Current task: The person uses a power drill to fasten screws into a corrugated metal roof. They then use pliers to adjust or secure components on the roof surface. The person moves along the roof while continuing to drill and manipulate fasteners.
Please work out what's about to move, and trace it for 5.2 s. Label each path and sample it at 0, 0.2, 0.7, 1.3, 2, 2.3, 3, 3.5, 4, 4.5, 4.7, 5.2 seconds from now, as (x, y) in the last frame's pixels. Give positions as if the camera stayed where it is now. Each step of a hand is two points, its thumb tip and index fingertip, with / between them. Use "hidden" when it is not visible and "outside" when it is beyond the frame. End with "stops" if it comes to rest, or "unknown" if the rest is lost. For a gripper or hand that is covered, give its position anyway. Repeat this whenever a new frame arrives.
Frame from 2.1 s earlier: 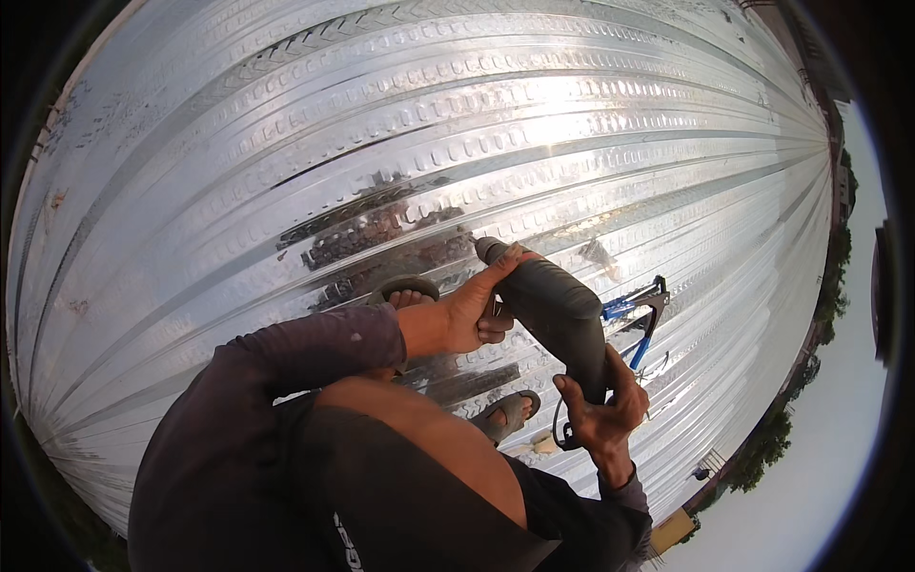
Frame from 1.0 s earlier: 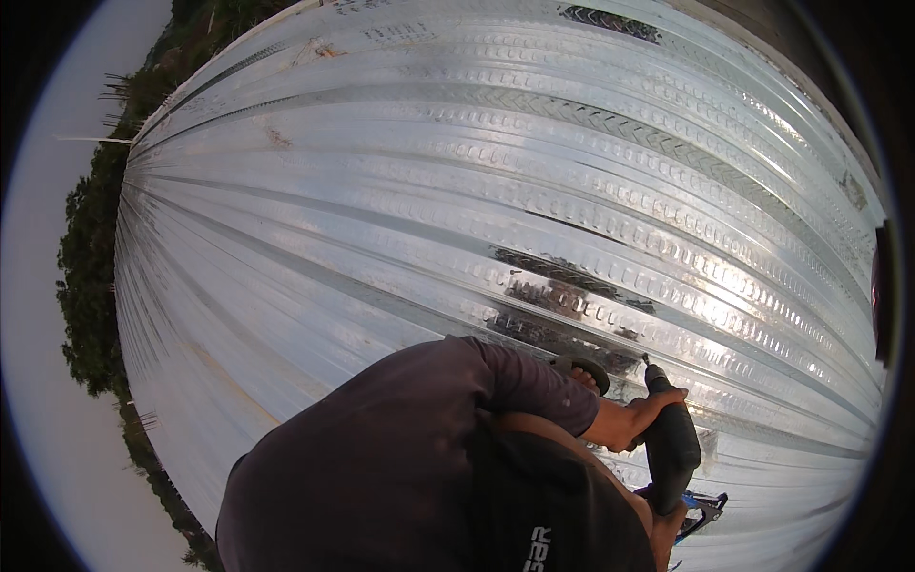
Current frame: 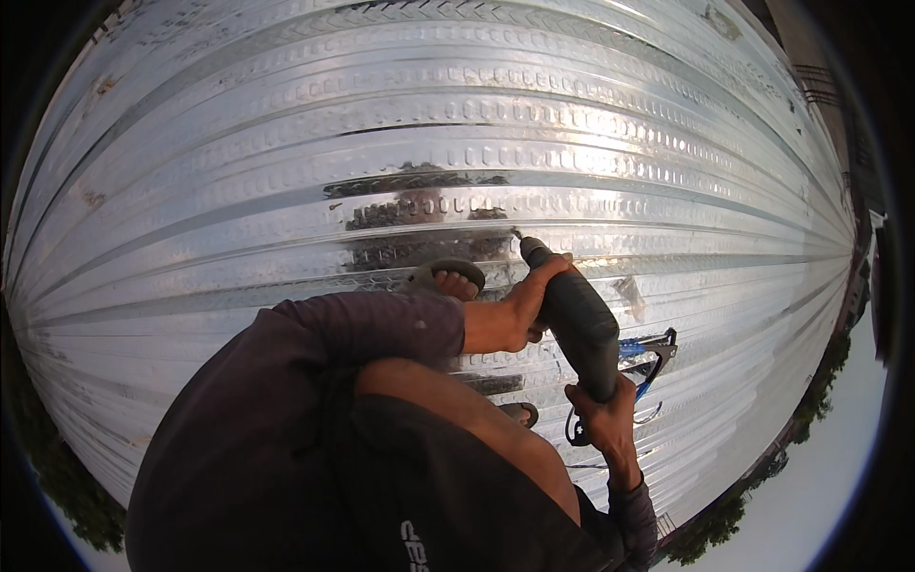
dark grey corded power drill: (578, 317) (580, 320) (620, 348) (664, 435) (625, 448) (583, 431) (588, 381) stops
blue-handled rivet pliers: (658, 352) (658, 352) (658, 352) (658, 352) (658, 352) (658, 352) (658, 352) (649, 339) (700, 394) (641, 354) (640, 364) (622, 363)
small bunch of silver rivets: hidden hidden hidden hidden (481, 259) (507, 273) (509, 293) (495, 289) (510, 278) hidden hidden hidden
left hand: (567, 256)/(561, 294) (567, 260)/(562, 298) (571, 302)/(551, 327) (504, 227)/(509, 223) (499, 254)/(500, 252) (522, 268)/(524, 260) (517, 285)/(516, 277) (504, 280)/(500, 274) (516, 268)/(513, 260) (510, 213)/(518, 209) (511, 217)/(520, 218) (497, 234)/(512, 241)
right hand: (570, 392)/(579, 388) (573, 396)/(583, 390) (609, 429)/(601, 417) (603, 477)/(593, 461) (570, 478)/(564, 454) (538, 460)/(530, 438) (607, 442)/(603, 445) (628, 363)/(630, 370) (664, 417)/(661, 409) (610, 392)/(611, 384) (611, 398)/(609, 393) (589, 400)/(592, 393)

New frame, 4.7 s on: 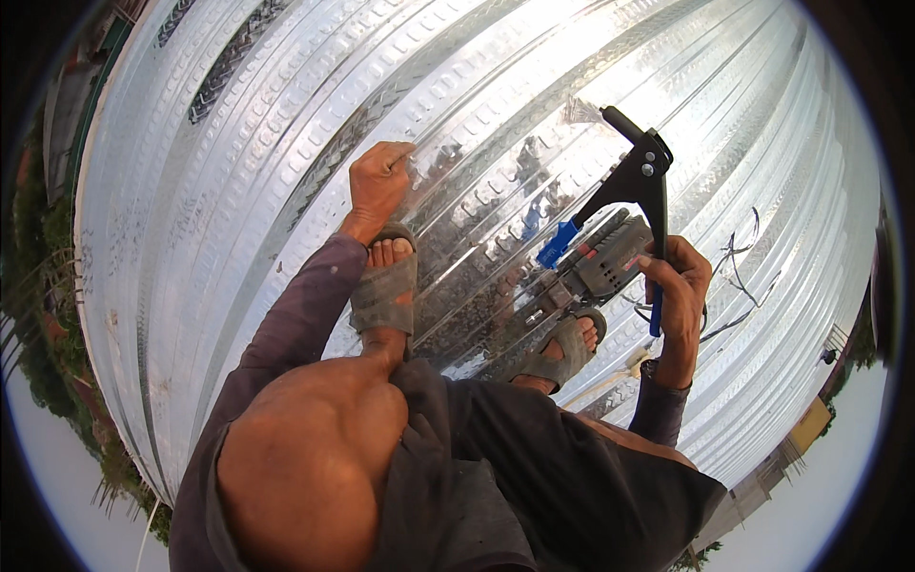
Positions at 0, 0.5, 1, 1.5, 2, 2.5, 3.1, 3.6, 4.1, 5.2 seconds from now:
blue-handled rivet pliers: (633, 189) (607, 203) (483, 215) (457, 193) (450, 192) (452, 193) (453, 197) stops
left hand: (402, 154)/(410, 147) (408, 178)/(425, 172) (388, 161)/(399, 163) (414, 155)/(432, 175) (425, 163)/(432, 170) (428, 161)/(435, 167) (426, 162)/(430, 167) (425, 161)/(431, 167) (394, 177)/(408, 185) (426, 285)/(453, 299)
right hand: (645, 255)/(645, 248) (619, 274)/(620, 263) (516, 250)/(519, 258) (488, 226)/(504, 244) (482, 228)/(499, 247) (480, 233)/(498, 251) (479, 236)/(499, 251) (476, 236)/(496, 252) (450, 222)/(471, 237) (431, 213)/(444, 237)

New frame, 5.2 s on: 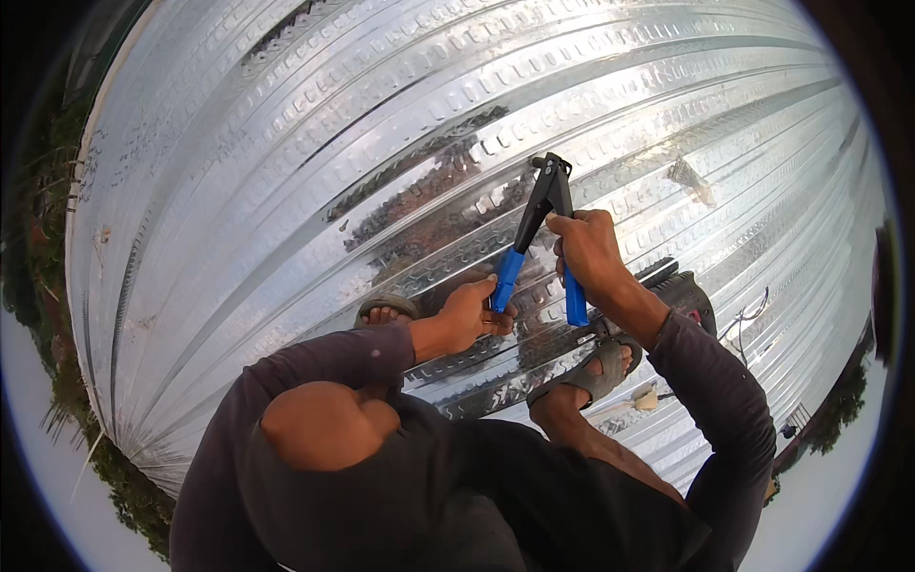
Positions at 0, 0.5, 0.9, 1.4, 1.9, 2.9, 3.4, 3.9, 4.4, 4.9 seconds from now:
dark grey corded power drill: (681, 297) (681, 297) (681, 297) (681, 297) (681, 297) (681, 297) (667, 294) (656, 309) (597, 414) (337, 366)
blue-handled rivet pliers: (546, 207) (537, 206) (531, 211) (541, 197) (529, 202) (632, 202) (576, 173) stops
small bunch of silver rivets: hidden hidden hidden hidden hidden hidden (371, 334) (294, 253) (292, 294) (291, 331)
left hand: (496, 279)/(515, 300) (476, 268)/(493, 288) (470, 267)/(486, 287) (467, 252)/(483, 273) (466, 255)/(483, 274) (490, 290)/(500, 294) (365, 324)/(379, 310) (318, 250)/(315, 249) (360, 220)/(354, 216) (277, 311)/(288, 313)
right hand: (552, 218)/(553, 243) (505, 228)/(513, 248) (495, 223)/(502, 233) (531, 212)/(536, 231) (488, 217)/(496, 228) (655, 241)/(636, 248) (692, 300)/(697, 291) (691, 354)/(692, 344) (617, 486)/(635, 464) (418, 463)/(432, 427)

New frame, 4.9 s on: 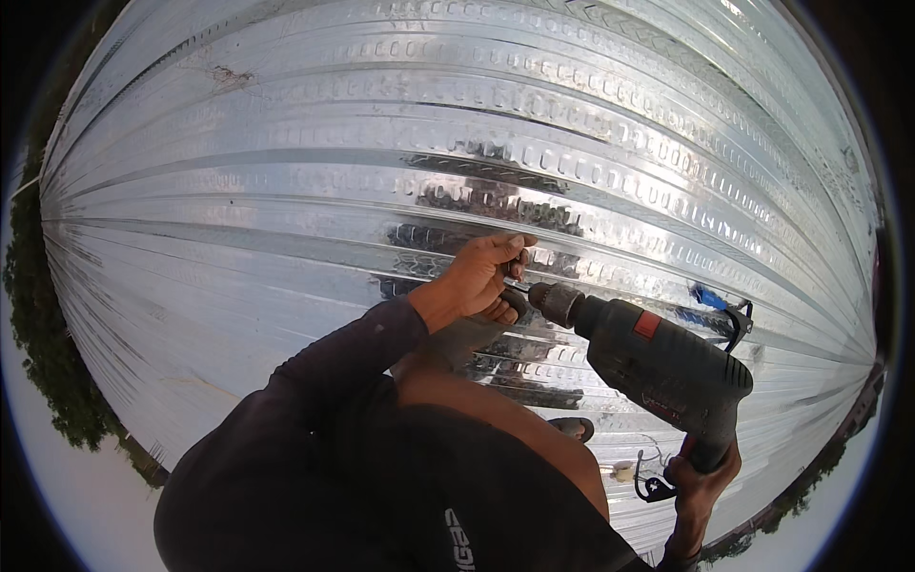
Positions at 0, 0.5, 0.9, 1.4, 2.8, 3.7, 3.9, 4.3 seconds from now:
dark grey corded power drill: (661, 362) (647, 331) (642, 317) (562, 373) (574, 367) (554, 367) (559, 354) (551, 360)
small bunch of silver rivets: (512, 269) (494, 265) (493, 258) hidden hidden hidden hidden hidden
left hand: (517, 237)/(522, 248) (491, 232)/(493, 250) (488, 227)/(493, 241) (477, 223)/(486, 235) (506, 243)/(517, 244) (512, 259)/(527, 271) (548, 267)/(557, 299) (556, 275)/(561, 299)
right hand: (676, 459)/(694, 433) (673, 429)/(691, 404) (670, 415)/(691, 390) (597, 448)/(625, 409) (576, 459)/(619, 402) (574, 455)/(611, 392) (598, 458)/(618, 375) (586, 445)/(606, 392)

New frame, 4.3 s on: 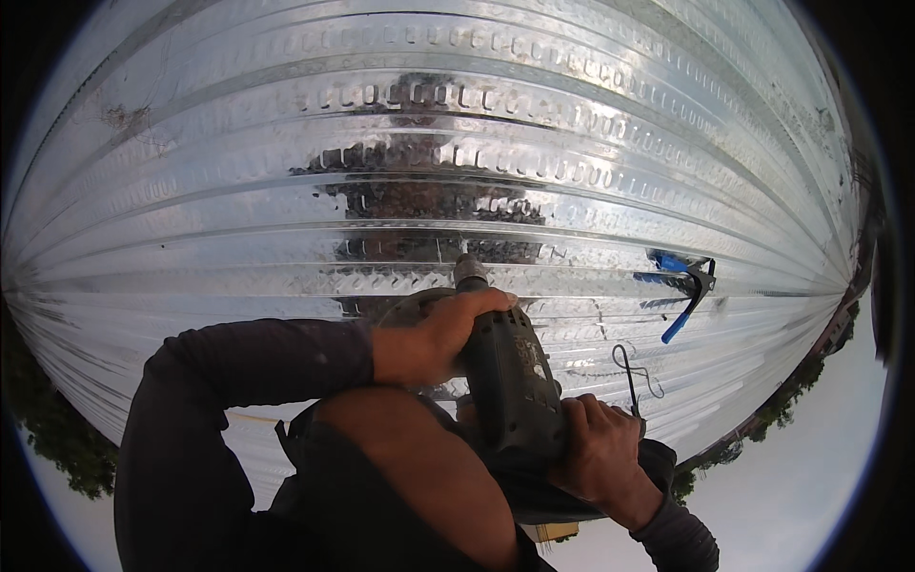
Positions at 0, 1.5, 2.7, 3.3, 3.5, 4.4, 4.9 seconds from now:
dark grey corded power drill: (510, 375) (508, 367) (525, 360) (516, 373) stops
right hand: (549, 453)/(564, 408) (558, 430)/(573, 425) (560, 423)/(590, 406) (553, 428)/(574, 415) (565, 428)/(583, 406) (559, 437)/(568, 389) (542, 430)/(578, 398)

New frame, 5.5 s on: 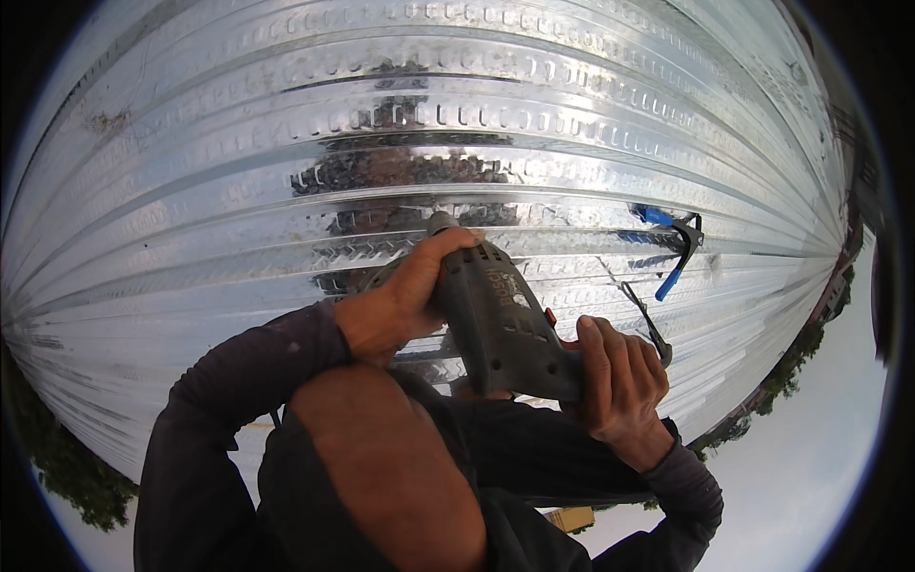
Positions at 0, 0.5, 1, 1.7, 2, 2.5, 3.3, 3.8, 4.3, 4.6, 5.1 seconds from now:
dark grey corded power drill: (496, 317) (492, 323) (492, 319) (488, 322) (487, 324) (488, 319) (488, 308) (495, 315) (488, 318) (503, 293) (509, 307)
left hand: (475, 234)/(490, 251) (472, 239)/(485, 259) (471, 233)/(488, 255) (470, 232)/(483, 263) (472, 240)/(487, 269) (469, 232)/(486, 261) (468, 219)/(490, 253) (472, 228)/(493, 258) (467, 229)/(490, 259) (472, 211)/(489, 241) (481, 227)/(492, 250)
right hand: (571, 364)/(586, 317) (561, 405)/(570, 363) (556, 409)/(552, 309) (561, 423)/(549, 328) (554, 415)/(555, 353) (549, 411)/(568, 365) (561, 379)/(575, 346) (554, 395)/(576, 352) (566, 380)/(570, 354) (575, 377)/(587, 329) (576, 379)/(581, 345)

